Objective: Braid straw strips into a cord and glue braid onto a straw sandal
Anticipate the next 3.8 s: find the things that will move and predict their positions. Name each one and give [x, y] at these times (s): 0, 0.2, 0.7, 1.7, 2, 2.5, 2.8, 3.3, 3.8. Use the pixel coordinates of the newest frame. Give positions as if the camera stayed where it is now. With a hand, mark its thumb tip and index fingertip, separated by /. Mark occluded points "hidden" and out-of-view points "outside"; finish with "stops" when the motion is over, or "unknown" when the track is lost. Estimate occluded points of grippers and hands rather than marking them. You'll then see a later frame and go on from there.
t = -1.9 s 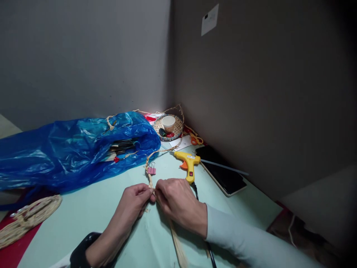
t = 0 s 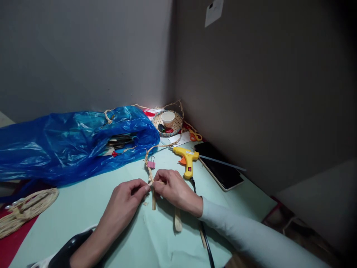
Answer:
left hand: [151, 186]/[150, 197] [155, 191]/[155, 202] [152, 181]/[151, 191] [155, 187]/[151, 198] [152, 185]/[147, 198] [154, 190]/[152, 198] [148, 186]/[145, 198] [157, 202]/[162, 205] [158, 186]/[157, 191]
right hand: [156, 185]/[155, 191] [155, 186]/[154, 191] [155, 184]/[153, 193] [152, 202]/[152, 203] [150, 193]/[152, 195] [151, 185]/[161, 196] [153, 187]/[157, 202] [150, 188]/[153, 199] [151, 190]/[156, 202]

